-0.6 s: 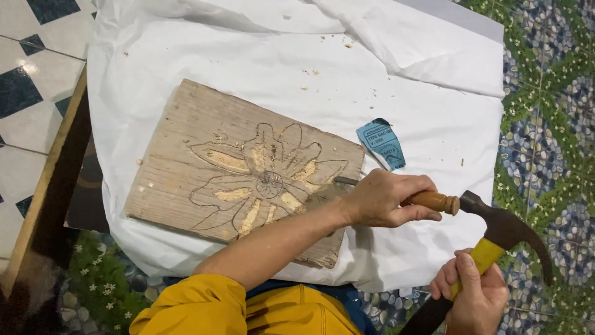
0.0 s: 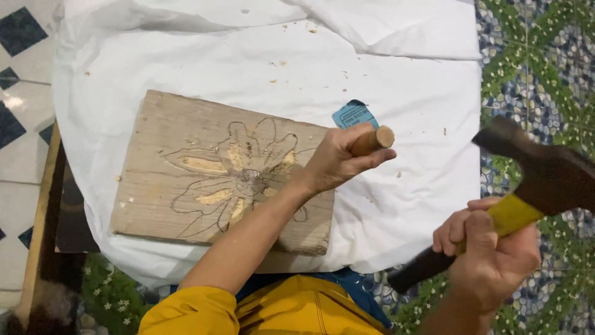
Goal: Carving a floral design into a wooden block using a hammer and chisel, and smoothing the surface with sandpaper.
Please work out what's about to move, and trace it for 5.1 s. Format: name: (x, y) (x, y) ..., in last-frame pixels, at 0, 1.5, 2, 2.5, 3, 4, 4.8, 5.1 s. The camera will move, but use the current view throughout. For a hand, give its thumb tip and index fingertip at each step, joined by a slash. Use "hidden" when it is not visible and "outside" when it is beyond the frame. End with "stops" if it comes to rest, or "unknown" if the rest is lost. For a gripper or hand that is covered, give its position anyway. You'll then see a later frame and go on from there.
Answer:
claw hammer with yellow and black handle: (513, 214) (465, 233) (468, 235) (477, 240) (470, 240) (452, 253) stops
chisel with wooden handle: (349, 150) (364, 199) (360, 194) (360, 194) (361, 194) (360, 188) (368, 186) (367, 185)
left hand: (390, 156)/(378, 156) (395, 213)/(379, 201) (391, 207)/(373, 200) (390, 208)/(375, 200) (391, 207)/(376, 200) (389, 195)/(375, 193) (393, 197)/(390, 192) (391, 195)/(387, 190)
right hand: (480, 209)/(479, 207) (443, 233)/(436, 231) (447, 234)/(439, 234) (452, 237)/(451, 237) (447, 239)/(443, 239) (429, 251)/(427, 256) (437, 254)/(433, 259) (434, 249)/(437, 250)

